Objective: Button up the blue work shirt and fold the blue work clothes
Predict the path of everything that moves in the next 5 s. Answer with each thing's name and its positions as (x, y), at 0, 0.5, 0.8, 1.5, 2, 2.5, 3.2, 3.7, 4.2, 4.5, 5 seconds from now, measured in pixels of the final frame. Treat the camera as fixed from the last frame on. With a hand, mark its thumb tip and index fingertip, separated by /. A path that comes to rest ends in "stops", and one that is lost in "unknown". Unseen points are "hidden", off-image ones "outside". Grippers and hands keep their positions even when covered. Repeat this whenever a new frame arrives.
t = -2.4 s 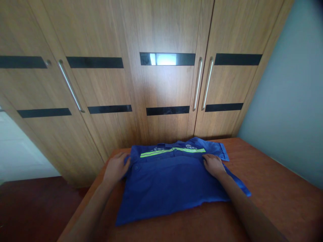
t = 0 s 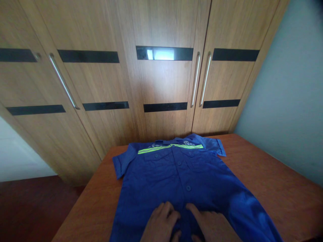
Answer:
left hand: (174, 238)/(181, 222) outside/(189, 216) (173, 197)/(180, 188) (170, 202)/(176, 200) (173, 199)/(171, 189) (174, 192)/(175, 195) (173, 193)/(177, 196) (175, 194)/(176, 195) (175, 196)/(177, 196) (174, 200)/(178, 211) (172, 189)/(174, 188)
right hand: (199, 235)/(186, 210) (197, 204)/(186, 185) (184, 173)/(182, 169) (179, 200)/(174, 177) (180, 191)/(176, 181) (178, 195)/(173, 188) (179, 197)/(172, 186) (180, 193)/(173, 196) (181, 191)/(176, 197) (181, 187)/(178, 195) (178, 187)/(173, 188)

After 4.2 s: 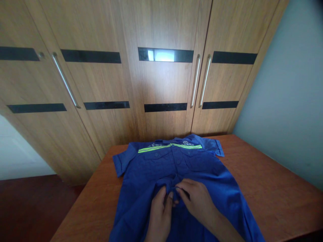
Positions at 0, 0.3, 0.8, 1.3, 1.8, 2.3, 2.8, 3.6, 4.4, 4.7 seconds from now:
blue buttoned work shirt with reflective stripe: (177, 183) (176, 184) (175, 184) (175, 185) (176, 185) (179, 188) (181, 189) (176, 186) stops
left hand: (175, 192)/(177, 193) (174, 196)/(178, 207) (172, 186)/(174, 185) (171, 188)/(177, 195) (171, 188)/(177, 195) (128, 145)/(129, 148) (161, 173)/(165, 172) (142, 190)/(141, 200) (166, 204)/(171, 203) (168, 200)/(174, 208)
right hand: (180, 189)/(175, 194) (181, 184)/(177, 192) (177, 184)/(173, 185) (178, 182)/(174, 183) (178, 180)/(176, 188) (214, 139)/(211, 144) (202, 134)/(200, 139) (195, 180)/(192, 186) (179, 201)/(177, 206) (180, 200)/(176, 204)

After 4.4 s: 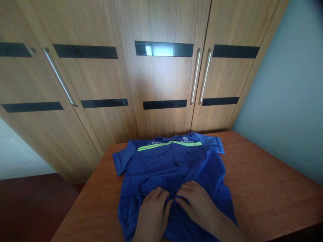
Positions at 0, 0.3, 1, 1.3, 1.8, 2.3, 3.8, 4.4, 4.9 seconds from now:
left hand: (166, 201)/(171, 200) (168, 198)/(174, 205) (142, 178)/(150, 174) (144, 196)/(157, 185) (174, 182)/(177, 178) (169, 180)/(177, 179) (173, 168)/(175, 162) (168, 166)/(174, 166) (168, 166)/(173, 167)
right hand: (179, 199)/(177, 203) (180, 197)/(176, 201) (210, 158)/(204, 156) (204, 177)/(192, 170) (184, 180)/(181, 181) (183, 177)/(179, 178) (179, 165)/(175, 160) (178, 167)/(174, 168) (177, 165)/(175, 167)

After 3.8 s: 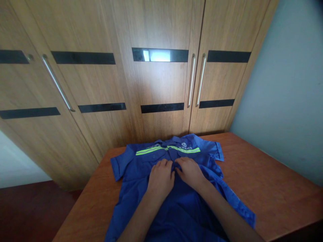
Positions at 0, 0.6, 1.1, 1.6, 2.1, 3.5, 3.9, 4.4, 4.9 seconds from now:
blue buttoned work shirt with reflective stripe: (176, 187) (173, 186) (173, 187) (173, 188) (170, 186) stops
left hand: (172, 172)/(174, 166) (167, 170)/(173, 170) (166, 170)/(172, 171) (166, 170)/(173, 171) (144, 158)/(151, 155) (165, 170)/(166, 168) (164, 169)/(166, 169) (164, 169)/(167, 172) (151, 161)/(154, 158)
right hand: (178, 169)/(174, 164) (177, 171)/(173, 172) (176, 169)/(174, 171) (175, 168)/(172, 168) (194, 148)/(189, 146) (172, 169)/(167, 167) (171, 170)/(169, 172) (170, 166)/(168, 167) (185, 151)/(182, 151)

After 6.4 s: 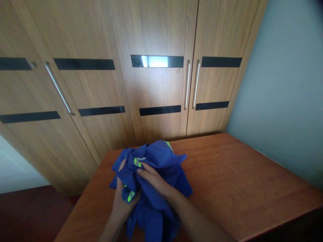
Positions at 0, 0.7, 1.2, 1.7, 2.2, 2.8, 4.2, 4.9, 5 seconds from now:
blue buttoned work shirt with reflective stripe: (152, 184) (92, 149) (112, 168) stops
bright blue work jacket with wide reflective stripe: hidden (162, 177) (175, 170) (175, 170) (178, 173) (177, 177) (196, 173) (196, 178) (196, 178)
left hand: (142, 185)/(134, 165) (95, 148)/(68, 137) (128, 169)/(118, 151) (133, 178)/(136, 170) (148, 189)/(153, 179) (150, 180)/(144, 168) (161, 189)/(160, 175) (162, 189)/(166, 176) (166, 180)/(168, 175)
right hand: (135, 168)/(129, 163) (174, 180)/(172, 170) (187, 174)/(183, 165) (172, 198)/(167, 178) (176, 190)/(167, 180) (183, 164)/(180, 166) (249, 147)/(248, 141) (226, 169)/(219, 166) (222, 159)/(216, 157)

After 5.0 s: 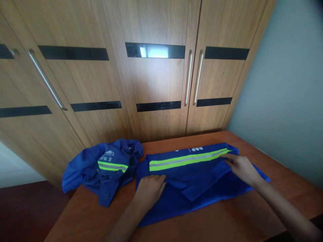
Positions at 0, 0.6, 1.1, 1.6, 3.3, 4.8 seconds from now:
bright blue work jacket with wide reflective stripe: (196, 180) (192, 176) (192, 177) (186, 175) (184, 183) (178, 187)
left hand: (163, 182)/(166, 176) (160, 152)/(161, 145) (153, 174)/(149, 162) (149, 159)/(150, 150) (157, 195)/(163, 196) (171, 225)/(177, 232)
right hand: (224, 160)/(217, 158) (196, 149)/(192, 145) (189, 171)/(186, 156) (189, 170)/(187, 161) (208, 139)/(210, 135) (178, 219)/(180, 224)

